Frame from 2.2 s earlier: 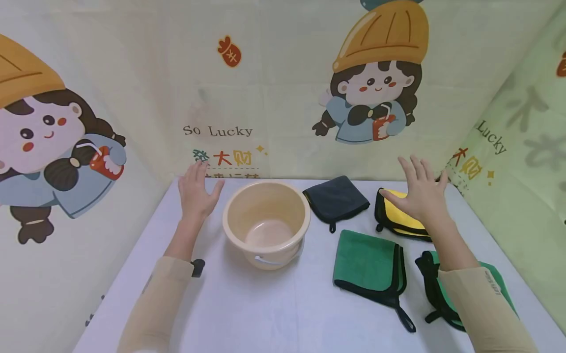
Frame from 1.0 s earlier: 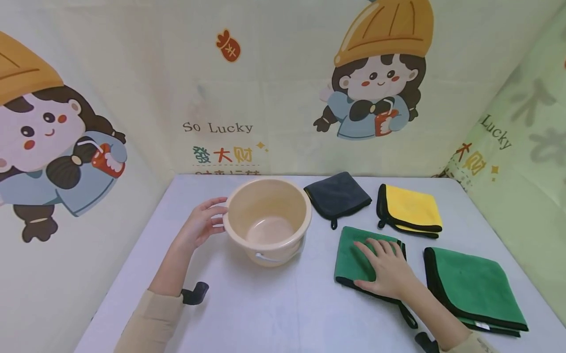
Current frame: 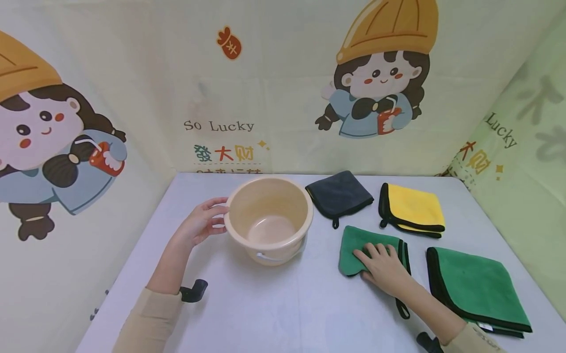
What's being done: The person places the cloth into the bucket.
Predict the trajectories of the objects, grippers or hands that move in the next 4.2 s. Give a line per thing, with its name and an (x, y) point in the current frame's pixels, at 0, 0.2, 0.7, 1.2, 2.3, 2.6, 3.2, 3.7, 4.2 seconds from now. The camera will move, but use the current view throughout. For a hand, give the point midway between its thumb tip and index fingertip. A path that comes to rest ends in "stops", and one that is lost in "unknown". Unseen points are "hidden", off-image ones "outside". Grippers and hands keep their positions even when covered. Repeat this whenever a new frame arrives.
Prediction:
green cloth with black trim: (374, 254) (374, 253) (375, 236) (364, 198) (281, 190) (275, 194) (266, 196) (264, 201) (264, 206)
right hand: (359, 266) (361, 266) (369, 249) (363, 211) (281, 193) (267, 205) (255, 217) (252, 222) (252, 227)

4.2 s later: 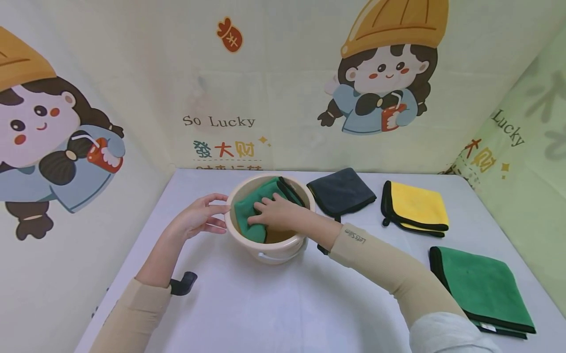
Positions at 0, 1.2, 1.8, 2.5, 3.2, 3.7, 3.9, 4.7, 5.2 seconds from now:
green cloth with black trim: (265, 205) (267, 211) (268, 218) stops
dark gray cloth: (341, 191) (341, 191) (341, 191) (341, 191) (341, 190) (343, 188) (343, 188) (342, 172) (317, 161)
right hand: (253, 226) (257, 239) (259, 208) (319, 175) (325, 192) (329, 192) (329, 192) (333, 172) (312, 164)

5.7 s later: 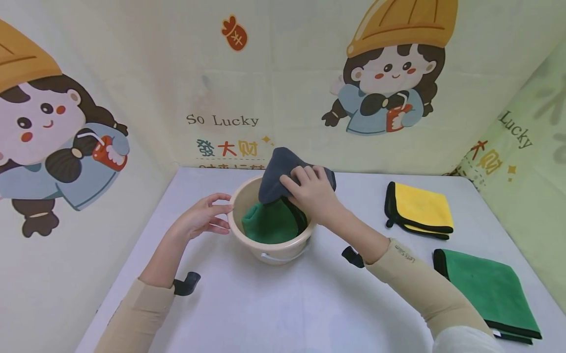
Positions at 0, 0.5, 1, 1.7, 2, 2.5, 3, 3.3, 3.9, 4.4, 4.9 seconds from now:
dark gray cloth: (292, 176) (277, 194) (272, 199) (271, 202) (271, 204) (271, 206) (271, 207) (275, 211) stops
right hand: (283, 189) (263, 212) (259, 219) (258, 224) (259, 226) (260, 231) (262, 232) (269, 216) (359, 174) (400, 193) (398, 204)

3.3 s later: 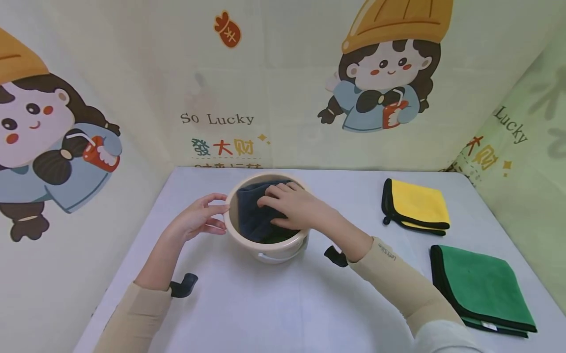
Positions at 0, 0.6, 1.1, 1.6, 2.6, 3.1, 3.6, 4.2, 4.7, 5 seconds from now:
yellow cloth with black trim: (417, 205) (417, 205) (417, 205) (417, 205) (419, 205) (421, 204) (415, 190) (391, 163) (344, 162) (311, 169)
right hand: (265, 216) (355, 172) (396, 190) (395, 201) (402, 203) (405, 199) (403, 183) (383, 159) (338, 166) (307, 180)

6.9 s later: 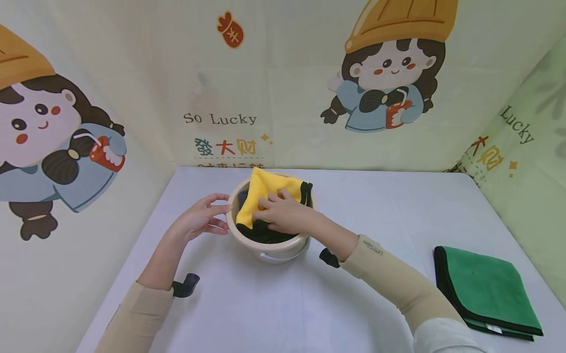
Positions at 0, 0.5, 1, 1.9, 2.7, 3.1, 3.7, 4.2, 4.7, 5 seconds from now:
right hand: (259, 226) (260, 232) (264, 236) (325, 201) (451, 238) (459, 259) (454, 270) (456, 272) (464, 268) (464, 266)

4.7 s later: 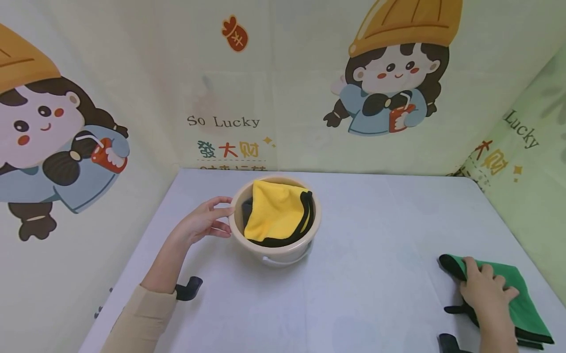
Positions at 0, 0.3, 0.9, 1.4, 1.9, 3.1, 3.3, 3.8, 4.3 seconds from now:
green cloth with black trim: (495, 296) (495, 295) (479, 257) (443, 213) (384, 186) (285, 198) (282, 202) (279, 207) (280, 211)
right hand: (468, 273) (469, 271) (464, 243) (430, 212) (368, 192) (259, 215) (256, 220) (254, 230) (256, 236)

